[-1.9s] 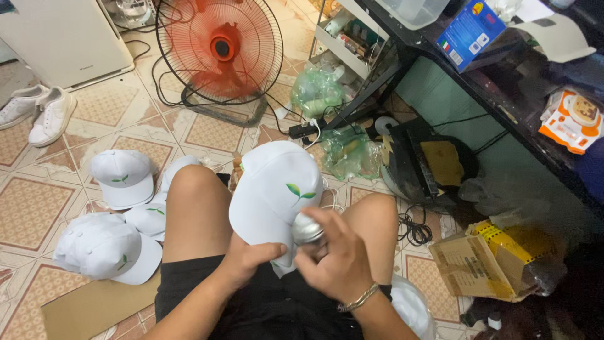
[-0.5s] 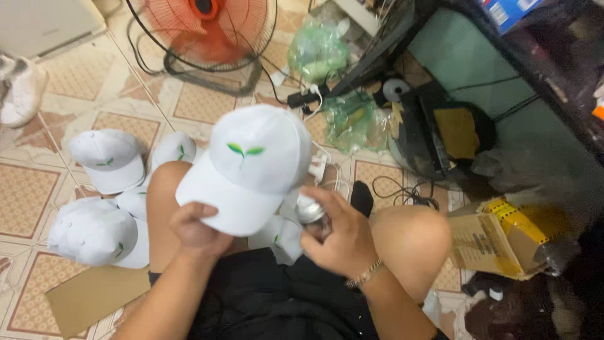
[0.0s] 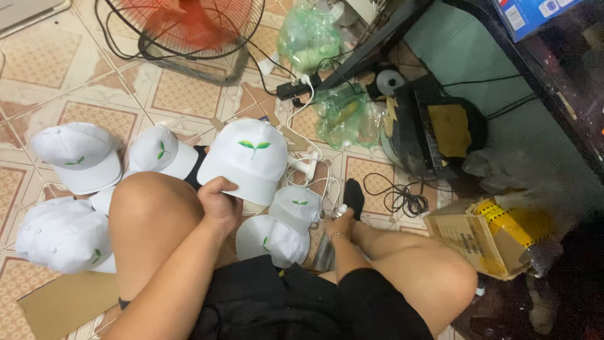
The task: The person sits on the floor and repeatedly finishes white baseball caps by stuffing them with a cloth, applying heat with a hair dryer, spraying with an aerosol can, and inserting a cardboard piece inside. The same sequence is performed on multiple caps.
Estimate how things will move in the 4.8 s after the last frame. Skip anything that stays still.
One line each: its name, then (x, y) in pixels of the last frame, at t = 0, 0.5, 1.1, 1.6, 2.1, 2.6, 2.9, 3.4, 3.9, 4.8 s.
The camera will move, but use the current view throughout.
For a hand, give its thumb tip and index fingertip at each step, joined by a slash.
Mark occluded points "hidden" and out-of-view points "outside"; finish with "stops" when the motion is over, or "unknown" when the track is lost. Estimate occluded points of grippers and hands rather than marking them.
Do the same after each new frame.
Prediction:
white baseball cap with sprout logo: (244, 161) (280, 182) (313, 302) (321, 294) (380, 174) (375, 149) (379, 153) (371, 146) (364, 163) (315, 254)
green and brown cloth bundle: hidden hidden (273, 285) (286, 274) (246, 205) (241, 201) (257, 200) (257, 200) (257, 200) hidden
cardboard strip: hidden hidden hidden hidden hidden hidden hidden hidden (277, 126) (318, 317)
cardboard strip: hidden hidden hidden hidden hidden hidden hidden hidden (270, 126) (298, 323)
left hand: (230, 183)/(234, 167) (246, 180)/(274, 169) outside/(323, 295) (300, 330)/(303, 298) (265, 193)/(250, 173) (267, 203)/(252, 187) (269, 158)/(260, 146) (251, 149)/(250, 136) (283, 129)/(266, 124) (307, 337)/(299, 329)
right hand: (326, 213)/(343, 208) (292, 223)/(307, 188) (344, 267)/(339, 251) (354, 258)/(362, 245) (427, 175)/(432, 170) (421, 162)/(429, 161) (425, 164)/(432, 161) (418, 158)/(425, 156) (414, 171)/(417, 165) (361, 330)/(415, 329)

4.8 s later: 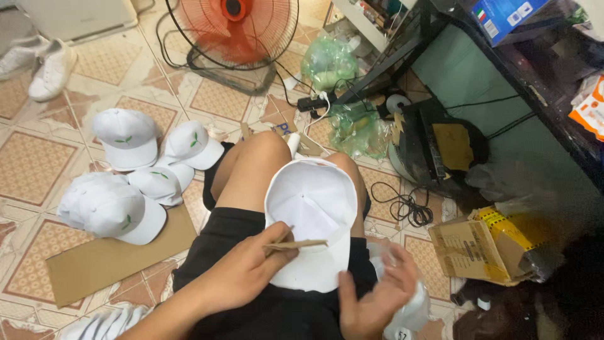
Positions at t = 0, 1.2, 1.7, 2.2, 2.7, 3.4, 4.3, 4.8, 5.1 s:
white baseball cap with sprout logo: (310, 219) (310, 219) (310, 219) (303, 213) (300, 223) (309, 222) (303, 230) (312, 201) (306, 207)
cardboard strip: (302, 244) (298, 223) (306, 222) (292, 207) (300, 231) (295, 233) (295, 242) (290, 216) (287, 220)
cardboard strip: (285, 246) (281, 231) (298, 260) (288, 239) (285, 236) (276, 265) (265, 223) (250, 232) (264, 219)
left hand: (291, 256)/(286, 254) (270, 242)/(294, 208) (296, 248)/(306, 215) (268, 245)/(270, 222) (273, 245)/(269, 233) (263, 274)/(280, 249) (277, 238)/(248, 193) (268, 221)/(234, 185) (275, 221)/(252, 185)
right hand: (338, 268)/(382, 259) (311, 231)/(307, 217) (320, 214)/(313, 194) (311, 207)/(309, 206) (309, 232)/(303, 223) (311, 233)/(310, 230) (300, 252)/(298, 244) (304, 229)/(306, 212) (298, 231)/(298, 223)

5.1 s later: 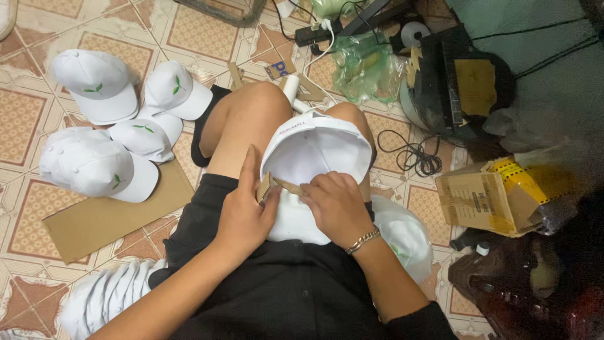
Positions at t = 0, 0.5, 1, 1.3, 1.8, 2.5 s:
white baseball cap with sprout logo: (311, 172) (312, 177) (306, 185) (302, 189) (305, 188) (296, 181)
cardboard strip: (290, 187) (301, 190) (304, 192) (302, 188) (305, 189) hidden
cardboard strip: (263, 187) (254, 179) (253, 186) (252, 203) (263, 215) (306, 204)
left hand: (276, 190)/(247, 147) (273, 177)/(258, 148) (259, 182)/(262, 165) (252, 187)/(276, 170) (249, 218)/(302, 180) (296, 212)/(312, 197)
right hand: (302, 200)/(303, 190) (352, 177)/(388, 159) (357, 185)/(351, 165) (356, 186)/(332, 177) (362, 196)/(359, 161) (334, 200)/(354, 172)

